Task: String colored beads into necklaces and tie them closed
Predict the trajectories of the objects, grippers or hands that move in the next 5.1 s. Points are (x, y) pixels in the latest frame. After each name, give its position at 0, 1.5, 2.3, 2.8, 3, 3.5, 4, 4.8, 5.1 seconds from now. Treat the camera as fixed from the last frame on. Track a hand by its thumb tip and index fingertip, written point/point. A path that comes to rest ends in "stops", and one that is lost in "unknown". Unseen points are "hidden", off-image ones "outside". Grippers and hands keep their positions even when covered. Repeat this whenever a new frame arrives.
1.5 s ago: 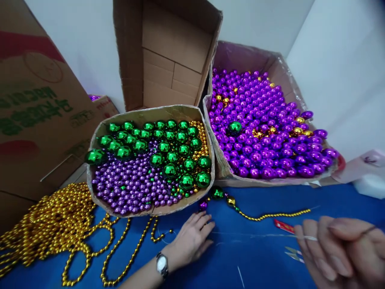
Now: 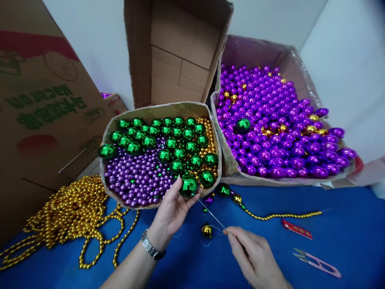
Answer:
long beading needle: (212, 215) (215, 224) (207, 205) (207, 202) (208, 201) (208, 202) (212, 208) (248, 196) (256, 195)
large green bead: (188, 187) (199, 210) (217, 217) (218, 216) (219, 214) (218, 213) (220, 217) (237, 242) (237, 242)
small gold bead: hidden hidden hidden hidden (196, 179) (195, 188) (206, 202) hidden hidden
left hand: (184, 179)/(189, 176) (203, 221)/(197, 198) (189, 184)/(194, 183) (191, 179)/(197, 177) (196, 180)/(198, 177) (195, 188)/(199, 185) (208, 202)/(208, 198) (256, 173)/(263, 177) (252, 162)/(254, 160)
right hand: (233, 239)/(229, 247) (226, 238)/(219, 237) (231, 233)/(224, 237) (232, 232)/(227, 238) (233, 231)/(229, 238) (232, 231)/(228, 236) (233, 232)/(228, 231) (247, 216)/(236, 218) (256, 218)/(240, 219)

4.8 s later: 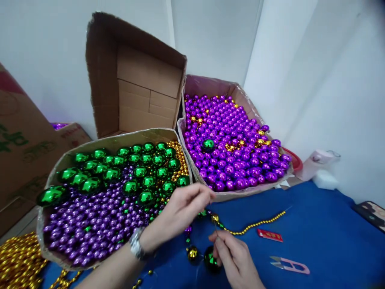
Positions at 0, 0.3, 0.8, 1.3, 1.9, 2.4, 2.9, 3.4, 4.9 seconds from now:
long beading needle: (212, 218) (221, 214) (208, 217) (194, 230) (194, 234) (194, 240) (190, 228) (189, 232) (184, 235)
medium purple bead: hidden hidden (191, 187) (173, 205) (178, 218) (175, 227) (200, 242) (198, 243) (195, 248)
left hand: (212, 195)/(219, 197) (219, 181)/(219, 179) (194, 186)/(197, 175) (173, 205)/(174, 195) (178, 221)/(180, 207) (177, 230)/(176, 216) (154, 228)/(158, 218) (152, 233)/(155, 234) (163, 220)/(167, 214)
right hand: (217, 240)/(209, 245) (222, 240)/(210, 245) (221, 248)/(213, 251) (211, 259)/(202, 260) (208, 257)/(201, 263) (208, 261)/(201, 262) (211, 259)/(205, 262) (209, 261)/(204, 265) (207, 263)/(203, 271)

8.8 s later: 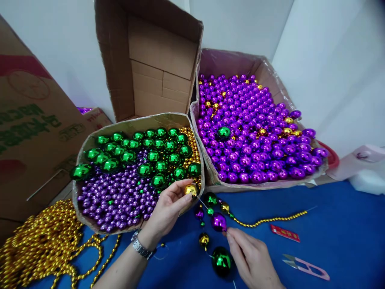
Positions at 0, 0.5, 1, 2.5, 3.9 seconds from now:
long beading needle: (205, 206) (208, 213) (209, 227) (207, 226) (205, 225)
medium purple bead: (218, 222) (218, 225) (220, 239) (214, 241) (216, 242)
small green bead: (211, 212) (209, 214) (211, 229) (209, 230) (208, 230)
medium gold bead: (191, 192) (200, 204) (199, 217) (201, 218) (198, 218)
left hand: (192, 195)/(193, 182) (199, 206)/(200, 190) (200, 220)/(199, 205) (171, 196)/(176, 195) (183, 200)/(187, 197)
right hand: (232, 239)/(225, 243) (231, 240)/(223, 244) (231, 249)/(225, 251) (226, 251)/(221, 257) (229, 250)/(221, 249)

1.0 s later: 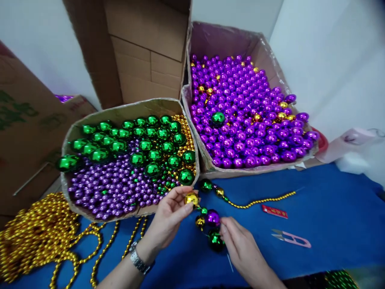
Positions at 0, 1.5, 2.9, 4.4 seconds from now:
long beading needle: (203, 210) (201, 209) (198, 208) (236, 209)
medium purple bead: (212, 219) (207, 221) (208, 222) (242, 222)
medium gold bead: (192, 201) (195, 202) (191, 202) (236, 214)
left hand: (193, 204)/(192, 190) (164, 184)/(170, 183) (175, 186)/(180, 183) (233, 208)/(239, 206)
right hand: (224, 227)/(217, 229) (219, 229)/(214, 235) (221, 229)/(214, 228) (240, 224)/(238, 217)

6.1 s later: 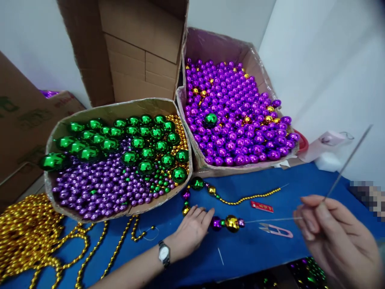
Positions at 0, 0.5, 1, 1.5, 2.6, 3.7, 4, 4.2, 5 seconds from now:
long beading needle: (348, 163) (354, 176) (355, 166) (368, 148) (202, 198) (205, 198) (195, 210) (195, 211) (201, 211)
small light purple bead: (241, 223) (241, 223) (217, 238) (194, 235) stops
large green bead: (179, 175) (179, 175) (179, 175) (179, 175) (175, 173) (162, 177) (172, 183) (172, 183) (188, 195)
left hand: (205, 228)/(215, 211) (216, 252)/(221, 211) (219, 246)/(217, 236) (191, 239)/(191, 236) (170, 171)/(173, 163) (159, 176)/(163, 166) (164, 175)/(171, 172) (163, 174)/(171, 173) (185, 198)/(182, 181)
right hand: (316, 207)/(304, 200) (319, 221)/(307, 214) (329, 185)/(324, 183) (328, 174)/(323, 170) (221, 221)/(213, 218) (223, 221)/(215, 216) (212, 231)/(202, 228) (212, 232)/(204, 232) (213, 227)/(206, 226)

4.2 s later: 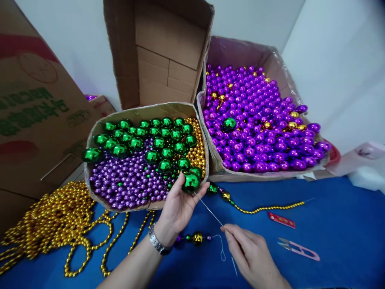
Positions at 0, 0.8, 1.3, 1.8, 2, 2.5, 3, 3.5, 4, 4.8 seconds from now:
long beading needle: (212, 213) (218, 214) (218, 216) (210, 198) (208, 199) (206, 200) (205, 202) (215, 206) (235, 200) (240, 183)
large green bead: (191, 182) (205, 196) (208, 204) (220, 210) (216, 213) (215, 211) (213, 213) (221, 215) (229, 223) (229, 227)
small gold bead: hidden hidden hidden hidden hidden (189, 181) (193, 187) (214, 206) (222, 212) (240, 226)
left hand: (185, 173)/(191, 172) (205, 198)/(202, 181) (211, 212)/(207, 190) (183, 184)/(186, 180) (189, 182)/(192, 181) (188, 181)/(190, 178) (193, 187)/(193, 183) (214, 203)/(215, 204) (234, 185)/(236, 187) (240, 148)/(239, 141)
right hand: (230, 235)/(221, 235) (230, 231)/(222, 229) (228, 231)/(221, 230) (231, 229)/(225, 231) (230, 229)/(224, 231) (228, 228)/(224, 234) (228, 229)/(223, 233) (232, 227)/(227, 228) (235, 216)/(225, 210) (247, 214)/(233, 214)

